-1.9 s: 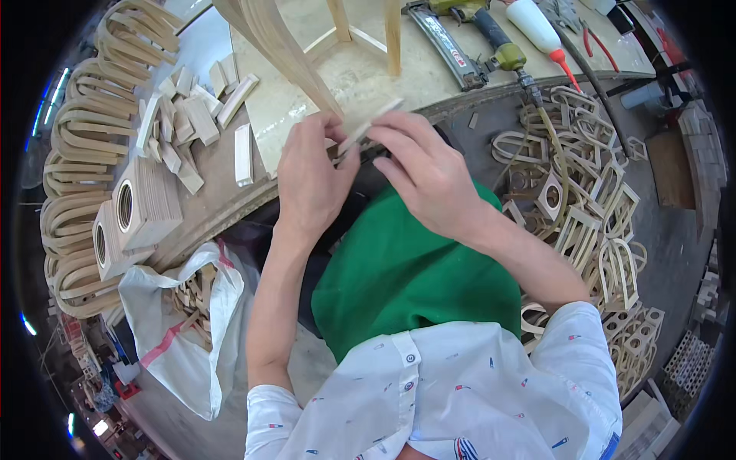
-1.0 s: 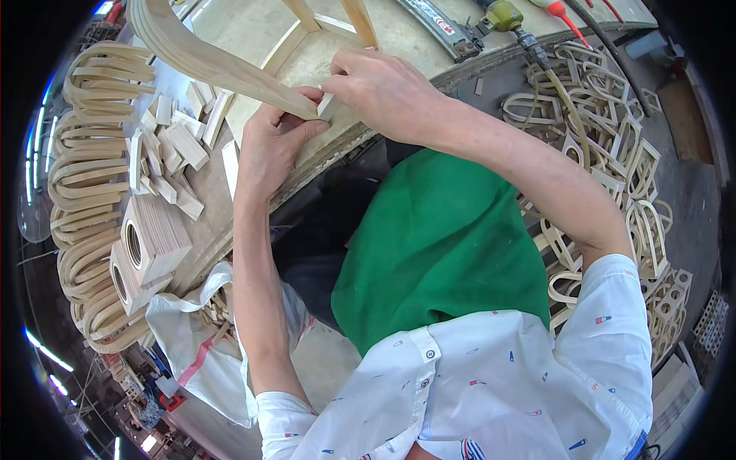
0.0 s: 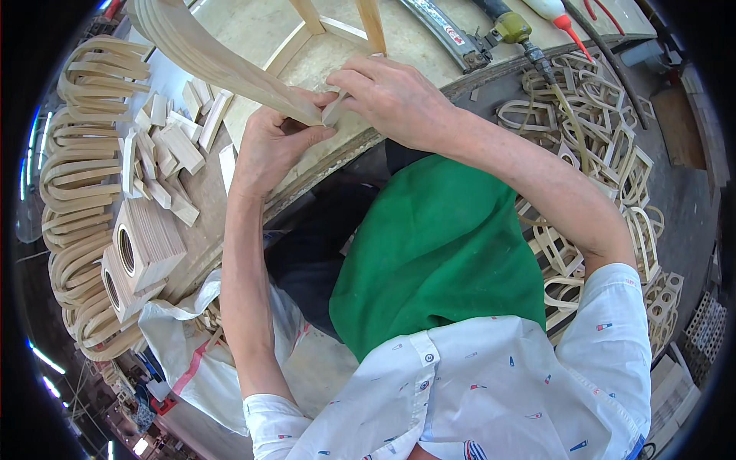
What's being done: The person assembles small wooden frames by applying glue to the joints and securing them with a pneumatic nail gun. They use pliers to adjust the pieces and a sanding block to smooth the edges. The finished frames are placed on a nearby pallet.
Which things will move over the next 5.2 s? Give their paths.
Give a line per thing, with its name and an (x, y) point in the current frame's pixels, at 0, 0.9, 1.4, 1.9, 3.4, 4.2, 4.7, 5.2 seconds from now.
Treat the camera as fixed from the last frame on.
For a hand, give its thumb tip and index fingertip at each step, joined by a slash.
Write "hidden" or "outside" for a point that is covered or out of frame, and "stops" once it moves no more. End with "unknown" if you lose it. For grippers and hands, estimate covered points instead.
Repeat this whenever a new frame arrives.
arched wooden frame: (265, 40) (265, 22) (283, 37) (280, 41) (256, 24) (251, 21) (249, 24) (274, 35)
short wooden slat: (336, 106) (354, 84) (355, 81) (353, 83) (349, 86) (345, 89) (345, 89) (354, 89)
green pneumatic nail gun: (474, 21) (459, 14) (418, 163) (407, 169) (440, 155) (461, 103) (462, 104) (513, 80)
left hand: (331, 128)/(332, 107) (331, 124)/(329, 105) (329, 124)/(331, 99) (329, 125)/(326, 114) (295, 114)/(304, 80) (360, 81)/(368, 40) (361, 79)/(367, 44) (367, 78)/(376, 43)
right hand: (346, 104)/(339, 84) outside/(466, 3) (440, 156)/(427, 153) (424, 166)/(409, 159) (458, 152)/(440, 141) (476, 85)/(458, 87) (471, 90)/(454, 93) (524, 83)/(504, 69)

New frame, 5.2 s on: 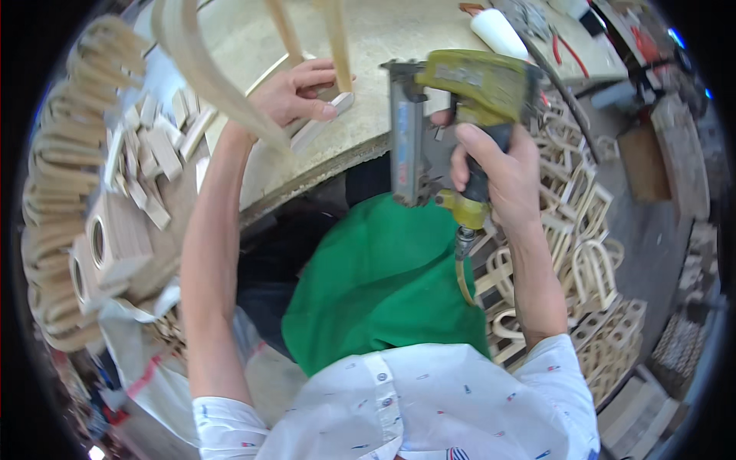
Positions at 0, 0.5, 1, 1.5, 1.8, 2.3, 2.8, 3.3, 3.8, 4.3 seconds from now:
arched wooden frame: (259, 63) (266, 66) (264, 70) (257, 68) (259, 62) (276, 47) (275, 38) (259, 50) (255, 70) (243, 67)
short wooden slat: (321, 122) (320, 120) (318, 122) (316, 123) (317, 121) (327, 117) (328, 109) (309, 82) (295, 82) (308, 68)
short wooden slat: (202, 172) (202, 172) (202, 172) (202, 172) (202, 172) (202, 172) (202, 172) (209, 182) (290, 212) (303, 135)
green pneumatic nail gun: (458, 121) (418, 140) (409, 149) (405, 150) (409, 145) (446, 48) (411, 47) (419, 49) stops
left hand: (334, 113)/(346, 81) (334, 112)/(345, 78) (333, 110)/(345, 77) (332, 111)/(344, 74) (331, 107)/(343, 72) (232, 130)/(219, 108) (239, 118)/(229, 109) (213, 201)/(194, 197) (286, 216)/(275, 210) (265, 154)/(267, 129)
right hand: (466, 123)/(451, 111) (429, 158)/(406, 122) (416, 165)/(394, 131) (411, 168)/(392, 135) (413, 162)/(398, 132) (448, 21)/(453, 34) (408, 36)/(413, 13) (323, 82)/(321, 67) (311, 207)/(288, 194) (332, 129)/(322, 119)

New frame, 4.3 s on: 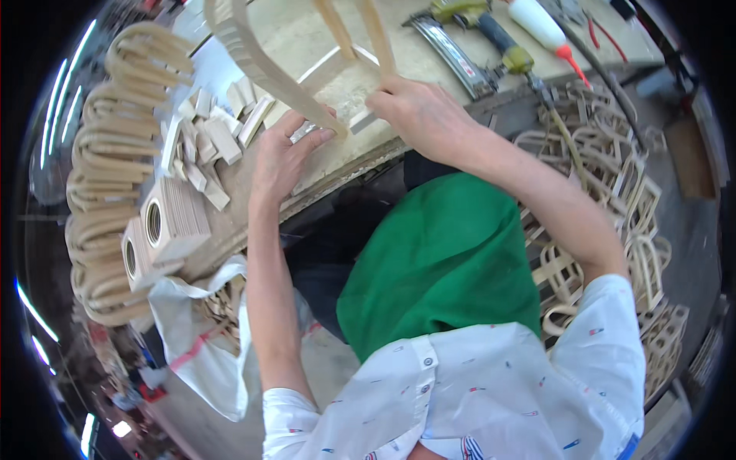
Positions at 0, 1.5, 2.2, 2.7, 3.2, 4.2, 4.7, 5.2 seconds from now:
arched wooden frame: (305, 55) (307, 48) (312, 41) (318, 57) (326, 68) (326, 70) (328, 73) (306, 48)
short wooden slat: (365, 120) (358, 121) (369, 109) (376, 104) stops
green pneumatic nail gun: (471, 40) (471, 40) (467, 37) (469, 152) (412, 182) (408, 184) (404, 186) (434, 166)
left hand: (328, 136)/(329, 113) (346, 143)/(353, 116) (345, 142)/(351, 114) (354, 137)/(359, 112) (354, 136)/(362, 109) (352, 136)/(363, 107) (350, 136)/(363, 109) (327, 126)/(347, 91)
right hand: (392, 113)/(382, 104) (369, 120)/(363, 106) (475, 29)/(492, 32) (494, 138)/(478, 140) (427, 175)/(415, 168) (422, 178)/(412, 176) (417, 180)/(405, 178) (448, 159)/(436, 159)

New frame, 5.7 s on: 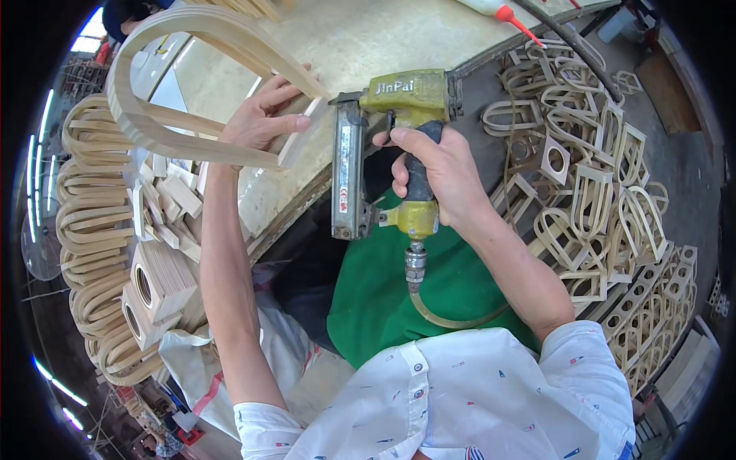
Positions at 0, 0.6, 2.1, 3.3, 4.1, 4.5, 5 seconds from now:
arched wooden frame: (216, 90) (218, 92) (250, 101) (242, 101) (222, 88) (213, 99) (221, 69)
short wooden slat: (302, 131) (300, 132) (294, 138) (294, 137) (294, 134) (279, 141) hidden
green pneumatic nail gun: (393, 140) (392, 134) (397, 138) (392, 144) (384, 18) (370, 30) (365, 19)
left hand: (309, 124)/(315, 87) (311, 122)/(317, 86) (318, 118)/(323, 77) (316, 119)/(319, 79) (175, 145)/(178, 120) (104, 130)/(142, 93) (213, 117)/(193, 84)
right hand: (399, 132)/(388, 133) (400, 120)/(390, 124) (408, 156)/(375, 124) (401, 159)/(375, 129) outside/(388, 3) (398, 5)/(400, 9) outside/(302, 18)

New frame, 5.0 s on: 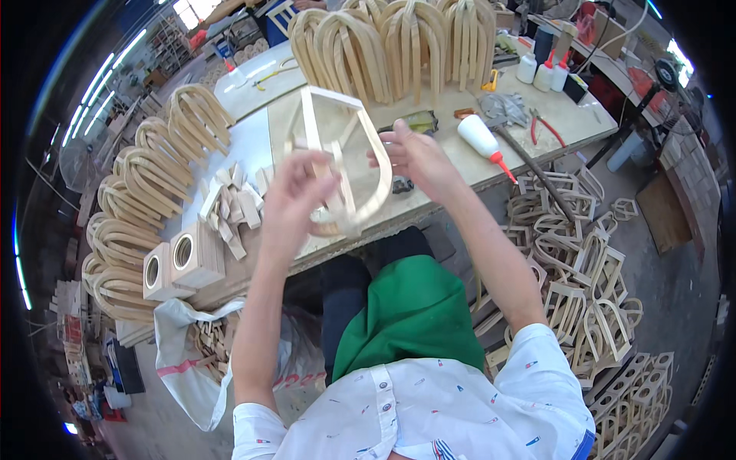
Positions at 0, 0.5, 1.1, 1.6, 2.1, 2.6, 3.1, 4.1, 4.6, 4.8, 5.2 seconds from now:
arched wooden frame: (337, 159) (291, 155) (282, 195) (320, 194) (326, 195) (326, 201) (324, 202) (320, 199) (315, 200) (315, 201) (311, 195)
white glue bottle with red nozzle: (480, 138) (480, 138) (477, 139) (481, 75) (261, 51) (265, 67) (268, 65) (368, 34) (390, 47) (390, 48) (409, 55)
left hand: (329, 181)/(322, 158) (268, 183)/(247, 159) (242, 200)/(246, 188) (263, 188)/(271, 166) (266, 186)/(275, 163) (262, 185)/(279, 169) (263, 185)/(276, 166) (263, 185)/(276, 169) (260, 185)/(275, 176) stops
right hand: (389, 133)/(375, 141) (326, 198)/(326, 184) (469, 132)/(477, 121) (481, 59)/(475, 56) outside/(272, 11) (268, 46)/(270, 42) (271, 47)/(271, 44) (384, 18)/(380, 5) (396, 39)/(401, 23) (396, 42)/(404, 25) (416, 50)/(420, 35)

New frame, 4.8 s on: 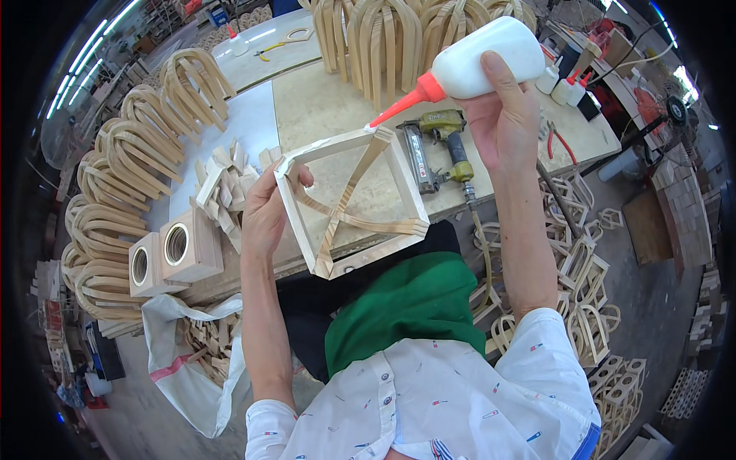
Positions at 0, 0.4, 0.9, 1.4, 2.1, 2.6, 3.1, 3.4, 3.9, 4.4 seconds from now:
arched wooden frame: (352, 201) (349, 194) (349, 192) (350, 188) (349, 182) (343, 177) (341, 178) (342, 176) (344, 176) (350, 173)
white glue bottle with red nozzle: (482, 60) (500, 74) (506, 72) (525, 74) (547, 115) (532, 140) (540, 136) (549, 131) (550, 133) (526, 139)
left hand: (289, 178)/(306, 169) (288, 178)/(303, 167) (288, 177)/(302, 166) (289, 173)/(304, 164) (288, 168)/(303, 160) (282, 167)/(297, 157) (281, 166)/(297, 158) (282, 166)/(296, 158) (283, 165)/(297, 152) (287, 164)/(301, 145)
right hand: (492, 56)/(491, 35) (511, 73)/(506, 51) (518, 72)/(508, 51) (527, 77)/(525, 49) (558, 129)/(547, 75) (553, 147)/(531, 107) (558, 143)/(542, 103) (570, 138)/(553, 102) (573, 138)/(553, 99) (545, 149)/(528, 103)

